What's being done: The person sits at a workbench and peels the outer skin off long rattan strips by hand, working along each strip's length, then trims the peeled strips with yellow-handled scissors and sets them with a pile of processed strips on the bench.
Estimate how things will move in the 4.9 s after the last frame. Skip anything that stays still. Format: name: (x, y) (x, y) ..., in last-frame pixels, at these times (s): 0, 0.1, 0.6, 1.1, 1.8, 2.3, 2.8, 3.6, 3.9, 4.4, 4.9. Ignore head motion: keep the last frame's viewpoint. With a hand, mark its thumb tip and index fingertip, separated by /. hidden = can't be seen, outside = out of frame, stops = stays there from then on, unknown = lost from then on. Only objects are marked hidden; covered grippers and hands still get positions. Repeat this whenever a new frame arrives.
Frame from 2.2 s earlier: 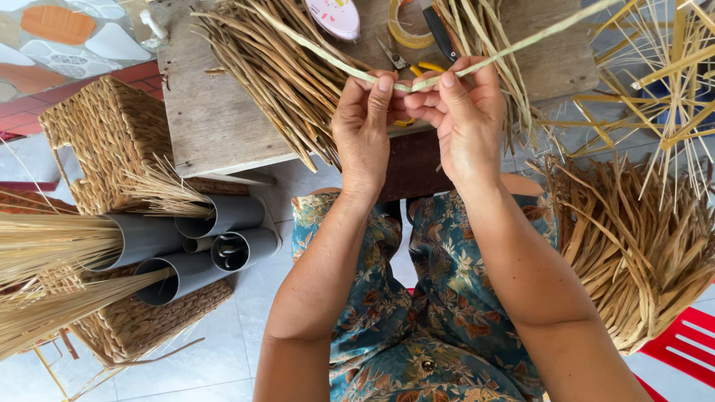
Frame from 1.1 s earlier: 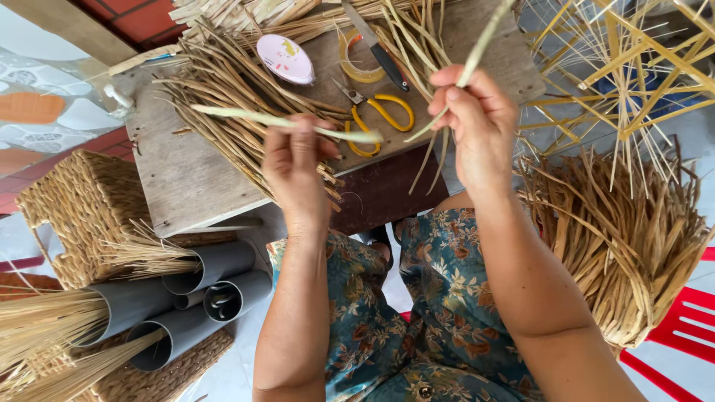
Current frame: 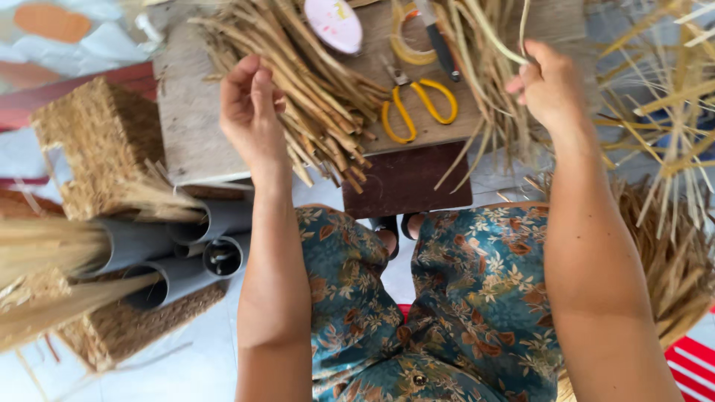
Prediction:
long dried plant strip: (518, 59) (506, 69) hidden hidden hidden hidden hidden hidden hidden hidden hidden
long dried plant strip: hidden hidden hidden (420, 56) (420, 99) (423, 107) (421, 123) (419, 124) (426, 131) (410, 108) (426, 104)
left hand: (262, 72)/(263, 63) (264, 66)/(262, 59) (348, 68)/(348, 61) (396, 103)/(395, 86) (427, 123)/(409, 114) (420, 125)/(406, 119) (418, 131)/(404, 135) (420, 130)/(409, 122) (423, 136)/(415, 129) (386, 103)/(396, 93) (406, 114)/(402, 101)
right hand: (527, 68)/(523, 46) (518, 77)/(517, 58) (474, 103)/(473, 80) (481, 78)/(478, 52) (427, 121)/(438, 107) (433, 120)/(440, 108) (429, 124)/(436, 121) (430, 125)/(433, 115) (441, 107)/(440, 109) (458, 102)/(446, 90) (446, 98)/(452, 92)

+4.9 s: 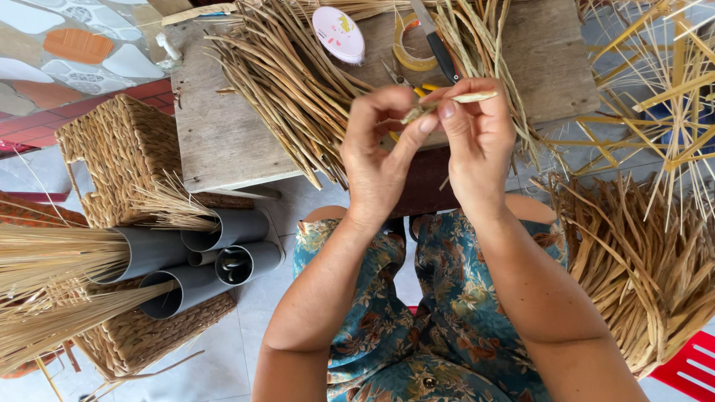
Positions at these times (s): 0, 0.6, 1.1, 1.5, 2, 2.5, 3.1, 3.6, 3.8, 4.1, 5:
long dried plant strip: (430, 106) (429, 107) (423, 107) (418, 107) (425, 107) (428, 106) (423, 115) (420, 110) (425, 111) (414, 104) (480, 96)
left hand: (411, 116)/(407, 104) (392, 105)/(391, 99) (374, 96)/(386, 100) (378, 96)/(391, 101) (412, 103)/(407, 103) (398, 104)/(395, 95) (374, 97)/(383, 94) (379, 98)/(388, 96) (374, 97)/(387, 94) (346, 93)/(361, 91) (467, 185)/(464, 167)
right hand: (449, 99)/(454, 94) (438, 103)/(441, 98) (419, 112)/(428, 100) (448, 95)/(449, 90) (438, 99)/(446, 90) (433, 100)/(441, 94) (433, 105)/(440, 99) (419, 110)/(436, 98) (434, 104)/(445, 100) (459, 91)/(468, 86) (461, 88)/(454, 65)

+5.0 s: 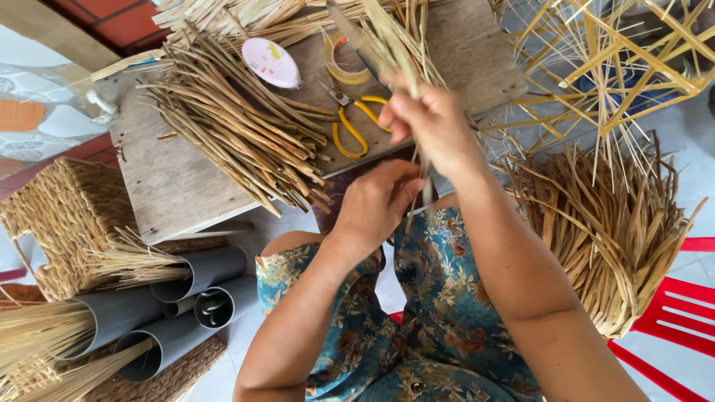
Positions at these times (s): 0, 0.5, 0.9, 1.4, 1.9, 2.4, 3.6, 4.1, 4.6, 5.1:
long dried plant strip: (416, 100) (415, 64) hidden hidden hidden hidden hidden hidden hidden hidden
long dried plant strip: hidden hidden (302, 107) (318, 50) (390, 135) (375, 138) (368, 147) (366, 145) (358, 136) (355, 133)
right hand: (398, 96)/(388, 75) (385, 76)/(395, 36) (326, 131)/(327, 122) (359, 70)/(361, 59) (399, 132)/(402, 119) (384, 135)/(387, 127) (377, 142)/(378, 137) (372, 141)/(374, 136) (396, 115)/(388, 112) (386, 116)/(383, 111)

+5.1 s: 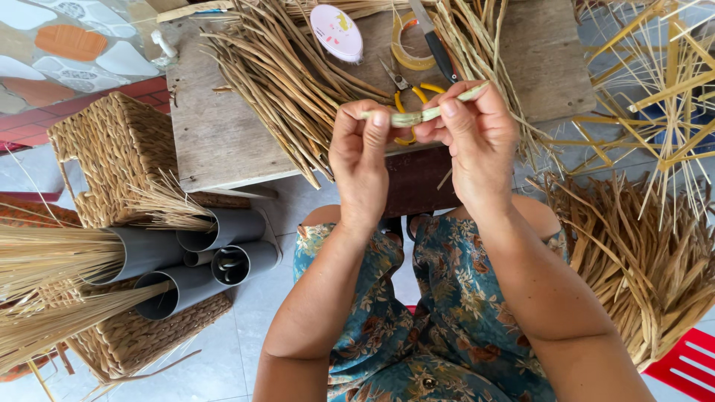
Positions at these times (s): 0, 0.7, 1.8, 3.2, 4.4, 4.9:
long dried plant strip: (413, 117) (420, 113) (405, 109) (412, 112) (428, 140) (488, 62)
left hand: (391, 120)/(387, 114) (381, 111)/(381, 107) (384, 105)/(388, 95) (380, 109)/(389, 102) (389, 117)/(391, 120) (376, 113)/(380, 101)
right hand: (449, 105)/(446, 99) (442, 104)/(447, 94) (432, 112)/(441, 93) (434, 106)/(442, 91) (432, 103)/(423, 104) (492, 62)/(489, 58)

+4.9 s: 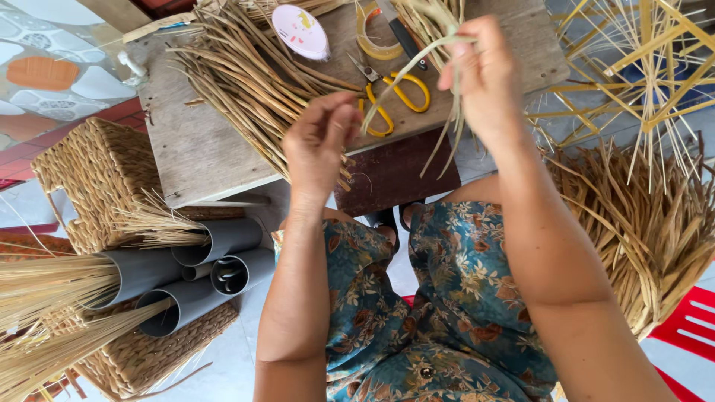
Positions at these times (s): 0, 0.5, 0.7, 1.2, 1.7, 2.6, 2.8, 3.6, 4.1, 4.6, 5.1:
long dried plant strip: (449, 45) (465, 59) (472, 63) (446, 47) stops
long dried plant strip: hidden hidden hidden (315, 76) (289, 62) (461, 81) (459, 88) (446, 93) (443, 95) (442, 105) (441, 106)
left hand: (348, 109)/(351, 97) (259, 98)/(263, 89) (267, 90)/(267, 85) (333, 89)/(337, 83) (333, 34)/(330, 35) (458, 93)/(446, 84) (454, 97)/(441, 88) (442, 104)/(429, 98) (441, 102)/(429, 94) (438, 109)/(430, 103) (435, 111)/(426, 98)
right hand: (459, 43)/(455, 40) (471, 68)/(475, 57) (472, 75)/(484, 52) (419, 105)/(421, 81) (414, 72)/(413, 57) (471, 81)/(481, 76) (465, 92)/(477, 81) (450, 94)/(464, 90) (449, 97)/(460, 91) (447, 97)/(461, 96) (451, 101)/(458, 102)

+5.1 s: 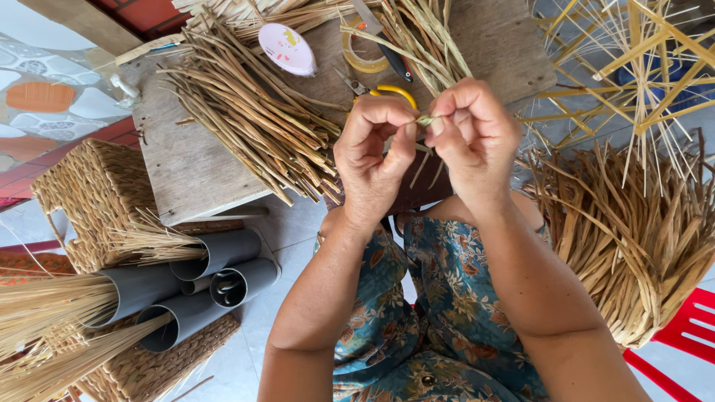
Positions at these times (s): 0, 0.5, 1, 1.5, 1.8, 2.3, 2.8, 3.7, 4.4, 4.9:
long dried plant strip: (425, 121) (422, 113) (411, 110) (399, 109) (403, 99) (393, 99) (411, 94) (415, 93) (406, 99) (419, 95)
left hand: (418, 126)/(408, 114) (417, 120)/(411, 110) (404, 113)/(396, 103) (371, 100)/(377, 89) (363, 101)/(368, 88) (373, 94)/(389, 84) (400, 101)/(403, 92) (410, 102)/(403, 91) (393, 95)/(400, 88) (411, 104)/(404, 95)
right hand: (434, 115)/(441, 116) (428, 112)/(434, 103) (435, 104)/(434, 99) (434, 107)/(433, 87) (431, 96)/(432, 88) (413, 108)/(429, 83) (441, 85)/(438, 78) (429, 90)/(435, 83) (436, 89)/(438, 83) (438, 82)/(443, 76)

